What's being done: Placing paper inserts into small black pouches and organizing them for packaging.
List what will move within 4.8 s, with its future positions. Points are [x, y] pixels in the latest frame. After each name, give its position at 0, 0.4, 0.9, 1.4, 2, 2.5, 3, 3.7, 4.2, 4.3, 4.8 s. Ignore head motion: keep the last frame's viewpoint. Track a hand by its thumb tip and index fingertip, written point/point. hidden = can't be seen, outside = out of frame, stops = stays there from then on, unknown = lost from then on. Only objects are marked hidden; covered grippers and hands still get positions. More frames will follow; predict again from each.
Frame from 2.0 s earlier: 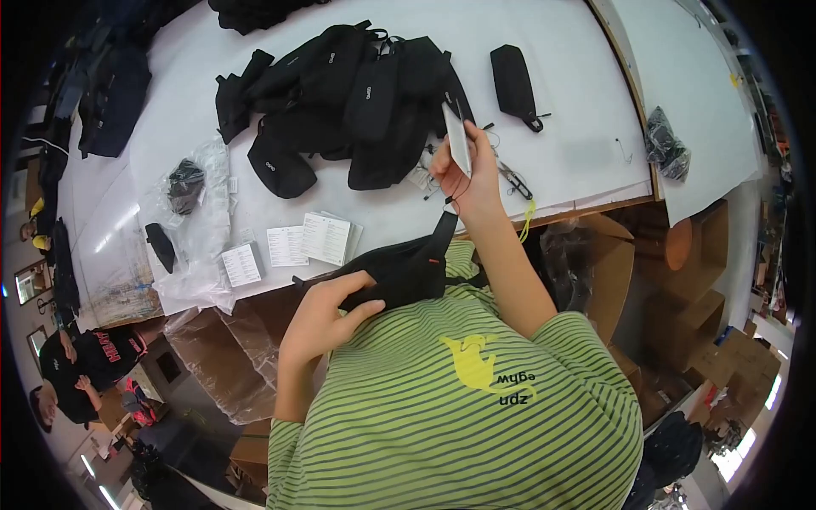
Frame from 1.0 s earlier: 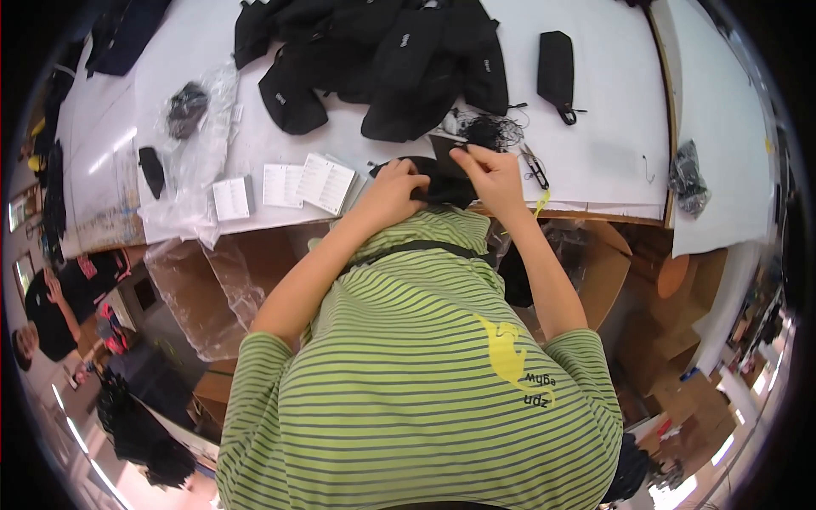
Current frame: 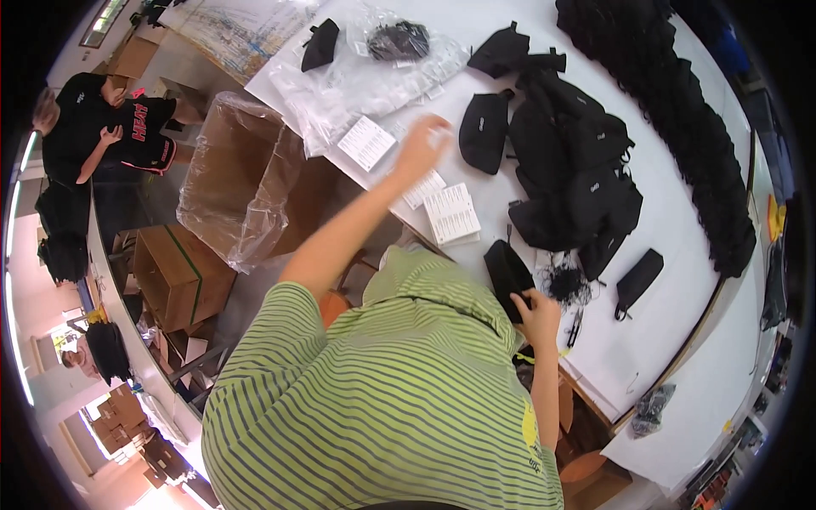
black zip pouch: [509, 277] [509, 279] [512, 284] [511, 282] [510, 278] [508, 274] [514, 263] [510, 257] [524, 270] [523, 275] [525, 288]
bunch of small white sachets: hidden hidden hidden hidden [329, 53] [486, 155] [501, 192] stops
left hand: [448, 140]/[445, 129] [348, 93]/[337, 82] [354, 96]/[332, 81] [346, 89]/[346, 85] [320, 58]/[323, 42] [480, 159]/[490, 143] [510, 165]/[517, 162] [518, 210]/[516, 204] [508, 271]/[516, 265] [506, 272]/[515, 268] [513, 283]/[524, 282]
right hand: [513, 297]/[526, 298] [515, 298]/[529, 301] [519, 299]/[528, 303] [518, 302]/[530, 306] [519, 298]/[530, 299] [513, 295]/[523, 295] [516, 286]/[523, 284] [513, 281]/[521, 283] [520, 290]/[531, 285] [534, 292]/[540, 290] [542, 299]/[536, 304]

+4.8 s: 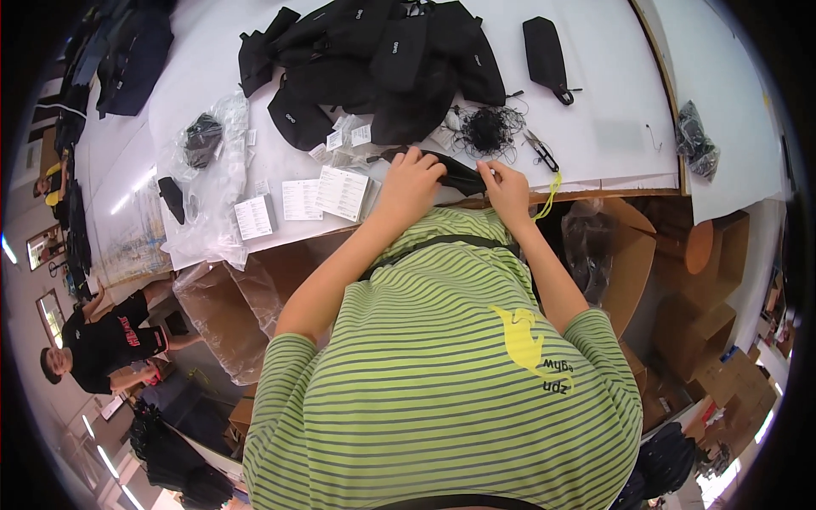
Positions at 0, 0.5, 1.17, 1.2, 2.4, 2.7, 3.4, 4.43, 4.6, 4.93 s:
black zip pouch: [455, 175] [471, 171] [380, 169] [376, 168] [347, 152] [345, 142] [385, 137] [548, 47] [547, 46] [539, 40]
left hand: [438, 182]/[444, 172] [456, 178]/[463, 171] [379, 159]/[364, 140] [375, 158]/[364, 141] [333, 117]/[362, 120] [324, 115]/[353, 116] [349, 153]/[340, 139] [212, 215]/[325, 137] [161, 154]/[234, 94] [114, 115]/[130, 81]
right hand: [480, 164]/[485, 172] [473, 174]/[480, 167] [450, 187]/[450, 175] [446, 188]/[446, 177] [405, 203]/[408, 199] [408, 203]/[411, 193] [447, 162]/[448, 142] [571, 73]/[578, 76] [556, 74]/[573, 79] [556, 71]/[572, 73]

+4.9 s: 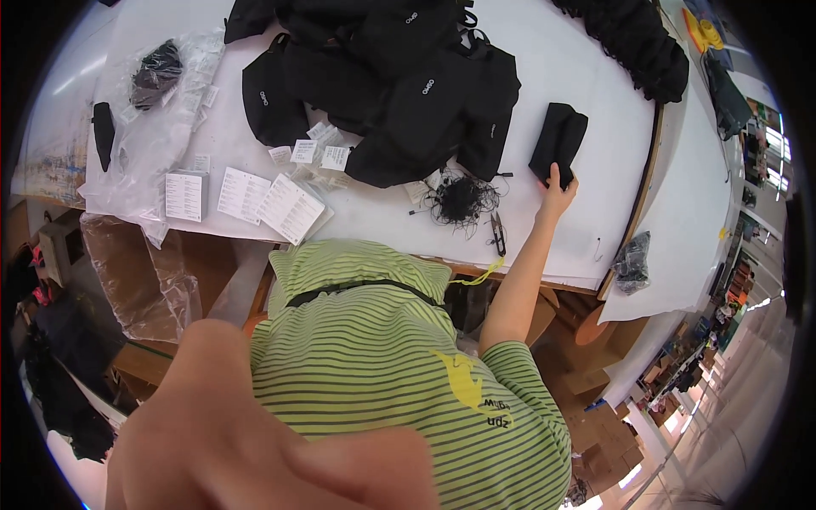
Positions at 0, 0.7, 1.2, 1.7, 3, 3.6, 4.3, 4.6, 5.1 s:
black zip pouch: [425, 97] [425, 97] [425, 97] [425, 97] [425, 97] [425, 97] [430, 104] [438, 117] [430, 114]
black and white hang tag: hidden [244, 190] [241, 186] [239, 188] [335, 338] [337, 338] [407, 253] [403, 240] [414, 245]
thin black tag string: hidden [502, 181] [510, 189] hidden [370, 314] [343, 308] hidden hidden hidden
left hand: outside [262, 199]/[243, 180] [270, 197]/[257, 183] [281, 199]/[255, 175] [344, 330]/[353, 326] [337, 301]/[336, 300] [409, 117]/[417, 96] [411, 78]/[413, 52] [449, 181]/[452, 150]
right hand: [553, 165]/[565, 169] [504, 186]/[514, 185] [525, 190]/[528, 191] [603, 205]/[596, 197] [374, 320]/[380, 313] [353, 315]/[356, 305] [416, 259]/[418, 262] [404, 251]/[407, 254] [418, 256]/[420, 258]

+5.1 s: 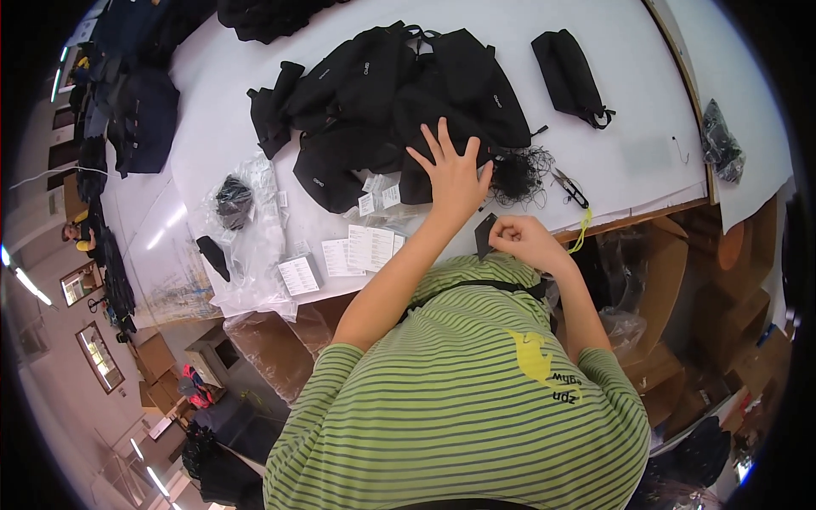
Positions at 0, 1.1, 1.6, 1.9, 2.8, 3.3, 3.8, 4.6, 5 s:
black zip pouch: [433, 125] [420, 161] [426, 201] [440, 248] [430, 313] [432, 312] [450, 313] [449, 267] [461, 268]
black and white hang tag: [485, 236] hidden hidden [459, 286] [471, 293] [472, 295] [481, 294] [499, 317] [515, 279]
thin black tag string: hidden hidden hidden [457, 268] [475, 326] [476, 327] [482, 328] [506, 310] [530, 290]
left hand: [490, 166]/[473, 140] [433, 221]/[427, 214] [437, 255]/[435, 245] [427, 282]/[422, 279] [470, 331]/[465, 330] [470, 331]/[465, 331] [469, 321]/[463, 317] [435, 274]/[432, 253] [442, 278]/[434, 264]
right hand: [493, 243]/[498, 245] [448, 215]/[450, 209] [453, 263]/[449, 253] [483, 273]/[485, 263] [482, 321]/[476, 308] [480, 325]/[479, 309] [483, 326]/[482, 313] [528, 297]/[515, 278] [562, 275]/[546, 251]

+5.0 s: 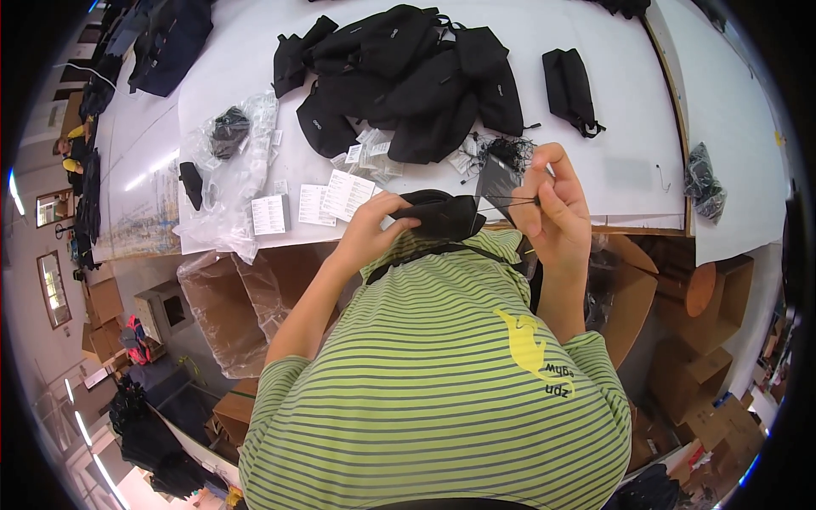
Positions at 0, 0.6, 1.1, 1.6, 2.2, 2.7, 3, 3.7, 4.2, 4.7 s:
black zip pouch: [437, 217] [448, 209] [435, 263] [420, 237] [390, 241] [420, 251] [416, 222] [437, 233] [440, 231] [430, 222]
black and white hang tag: [498, 186] [508, 172] hidden hidden [558, 172] [499, 117] [509, 105] hidden hidden hidden
thin black tag string: [513, 200] [535, 192] hidden hidden hidden hidden hidden hidden hidden hidden
left hand: [415, 227]/[410, 211] [423, 221]/[417, 210] [399, 273]/[420, 262] [378, 249]/[404, 238] [358, 244]/[368, 238] [393, 279]/[386, 263] [390, 243]/[383, 231] [419, 246]/[422, 232] [415, 240]/[432, 221] [407, 242]/[418, 226]
right hand: [546, 187]/[531, 164] [583, 177]/[563, 153] [458, 247]/[426, 216] [457, 228]/[456, 208] [540, 170]/[539, 166] [517, 119]/[492, 141] [512, 116]/[504, 131] [440, 209]/[440, 205] [463, 193]/[469, 188] [445, 146]/[457, 167]

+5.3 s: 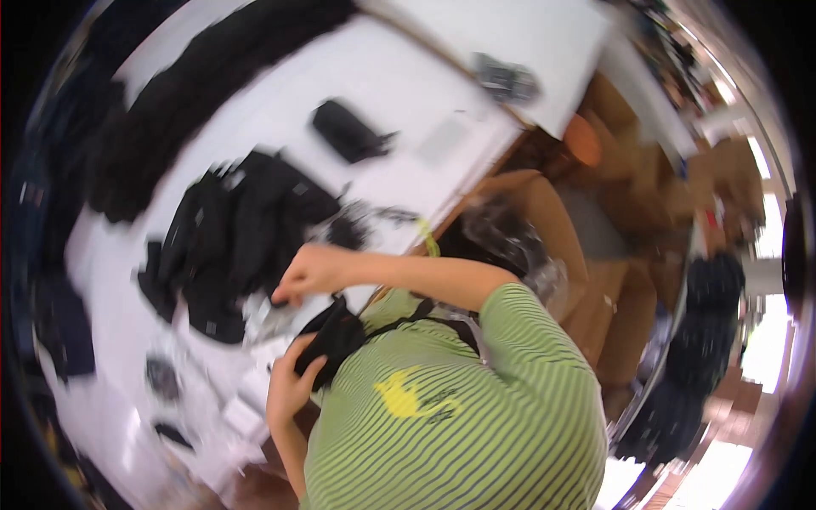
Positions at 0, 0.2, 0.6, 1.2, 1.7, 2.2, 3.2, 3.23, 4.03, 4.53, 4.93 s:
black zip pouch: [331, 342] [342, 340] [370, 351] [333, 364] [308, 308] [267, 325] [311, 321] [310, 322] [274, 336] [326, 324] [280, 325]
left hand: [324, 360]/[319, 338] [327, 354]/[324, 332] [346, 361]/[350, 345] [245, 326]/[233, 326] [230, 326]/[227, 326] [261, 350]/[233, 326] [320, 328]/[307, 302] [318, 326]/[306, 302] [254, 332]/[269, 330] [332, 328]/[322, 305] [265, 319]/[277, 308]
right hand: [282, 297]/[295, 302] [306, 291]/[324, 296] [363, 362]/[365, 332] [377, 363]/[378, 342] [350, 304]/[357, 288] [319, 333]/[319, 316] [302, 254]/[300, 244] [303, 254]/[301, 245] [338, 373]/[334, 366] [326, 261]/[333, 252] [333, 350]/[326, 336]

